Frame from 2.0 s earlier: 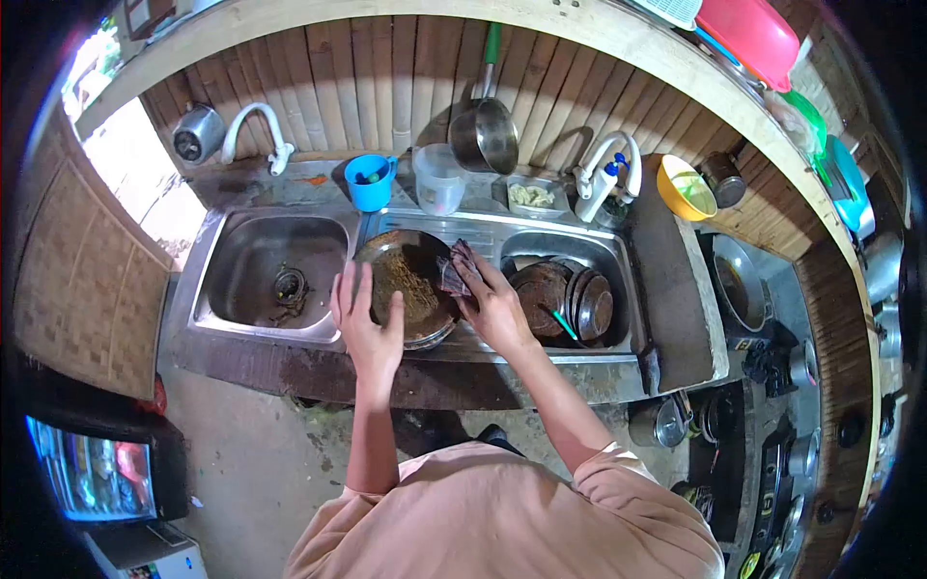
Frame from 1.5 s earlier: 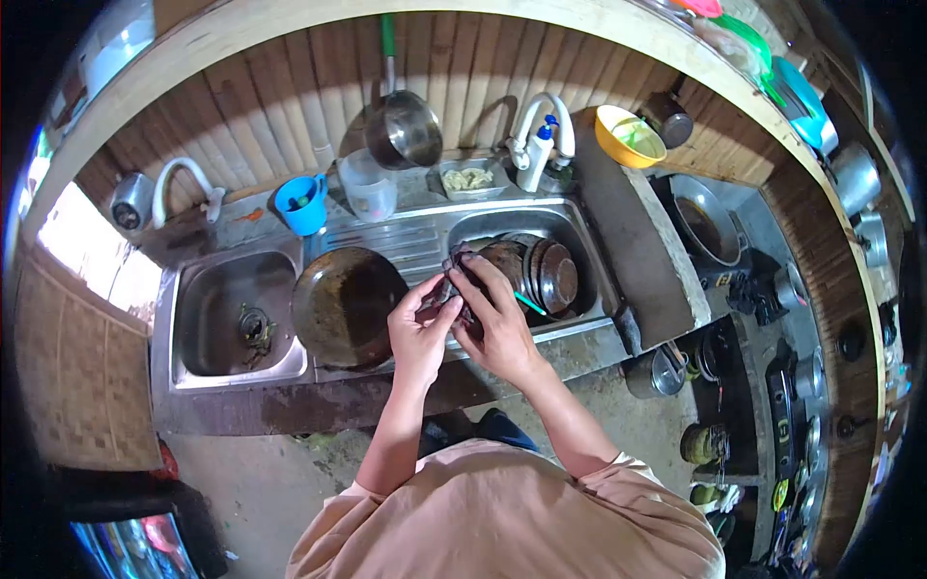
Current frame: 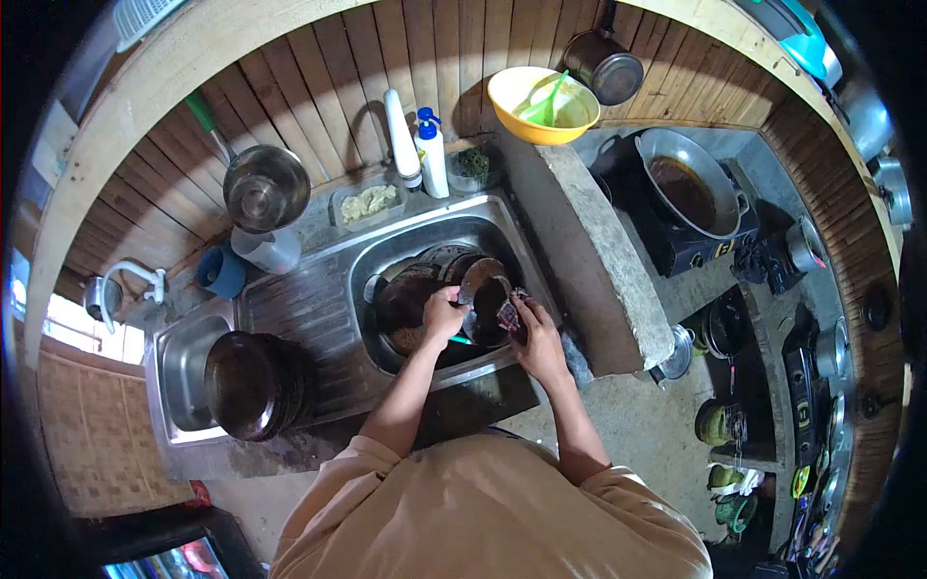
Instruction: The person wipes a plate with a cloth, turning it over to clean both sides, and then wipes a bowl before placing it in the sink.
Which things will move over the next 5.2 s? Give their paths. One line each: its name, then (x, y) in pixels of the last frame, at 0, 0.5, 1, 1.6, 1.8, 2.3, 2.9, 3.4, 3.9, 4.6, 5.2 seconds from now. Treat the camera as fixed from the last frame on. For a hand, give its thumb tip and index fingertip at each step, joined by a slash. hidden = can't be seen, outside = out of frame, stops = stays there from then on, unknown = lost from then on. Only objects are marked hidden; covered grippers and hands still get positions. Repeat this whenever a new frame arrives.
dark patterned cloth: (511, 314) (516, 306) (431, 272) (388, 264) (331, 308) (323, 311) (335, 323) (383, 327) (367, 276) (312, 325) (359, 342)
brown wooden plate: (485, 298) (482, 301) (418, 311) (365, 327) (356, 324) (349, 323) (342, 310) (327, 294) (346, 308) (370, 319) (328, 291)
left hand: (467, 308)/(459, 288) (465, 304)/(459, 284) (403, 315)/(403, 289) (348, 341)/(345, 314) (343, 341)/(338, 312) (329, 337)/(328, 312) (316, 334)/(312, 307) (292, 330)/(286, 306) (305, 337)/(301, 308) (329, 350)/(329, 326) (282, 329)/(278, 307)
right hand: (518, 337)/(517, 297) (515, 328)/(526, 285) (441, 296)/(429, 257) (395, 293)/(386, 253) (353, 353)/(313, 325) (349, 352)/(308, 326) (360, 355)/(321, 331) (404, 359)/(367, 339) (390, 309)/(359, 269) (337, 369)/(294, 346) (387, 369)/(343, 352)

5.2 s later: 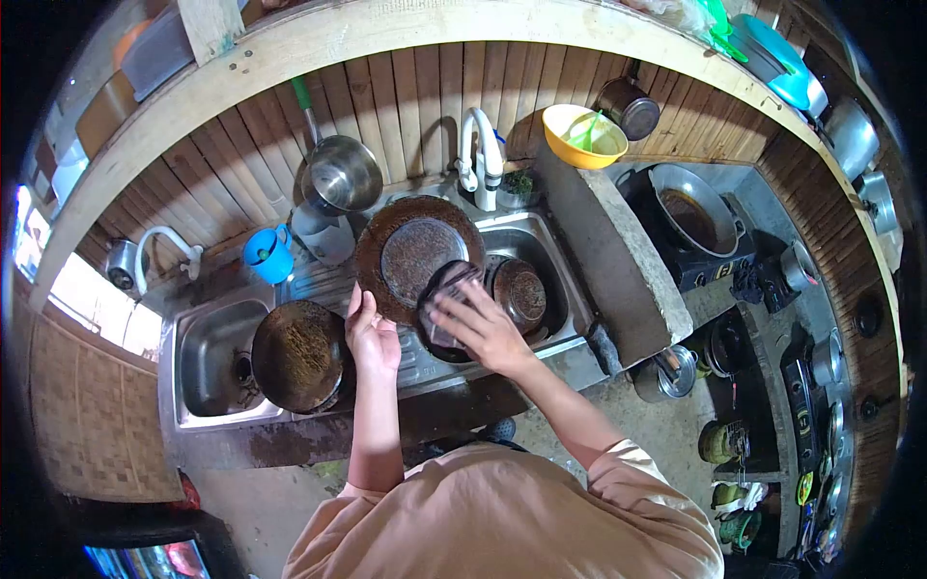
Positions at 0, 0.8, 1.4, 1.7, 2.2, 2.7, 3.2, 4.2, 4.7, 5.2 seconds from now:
dark patterned cloth: (448, 304) (492, 271) (473, 302) (456, 271) (438, 259) (440, 258) (446, 259) (377, 321) (343, 339) (349, 369)
brown wooden plate: (420, 259) (439, 287) (440, 276) (460, 277) (463, 281) (463, 280) (462, 284) (314, 346) (293, 364) (292, 362)
left hand: (366, 292)/(359, 275) (382, 279)/(379, 268) (405, 288)/(392, 262) (425, 291)/(410, 261) (424, 293)/(411, 260) (415, 286)/(407, 258) (412, 288)/(407, 261) (277, 365)/(259, 349) (275, 386)/(254, 374) (291, 394)/(251, 374)
right hand: (465, 334)/(437, 308) (475, 292)/(480, 257) (469, 323)/(459, 288) (442, 306)/(440, 259) (439, 293)/(429, 249) (442, 290)/(425, 250) (443, 287)/(430, 248) (368, 344)/(376, 298) (336, 358)/(341, 323) (348, 388)/(345, 354)

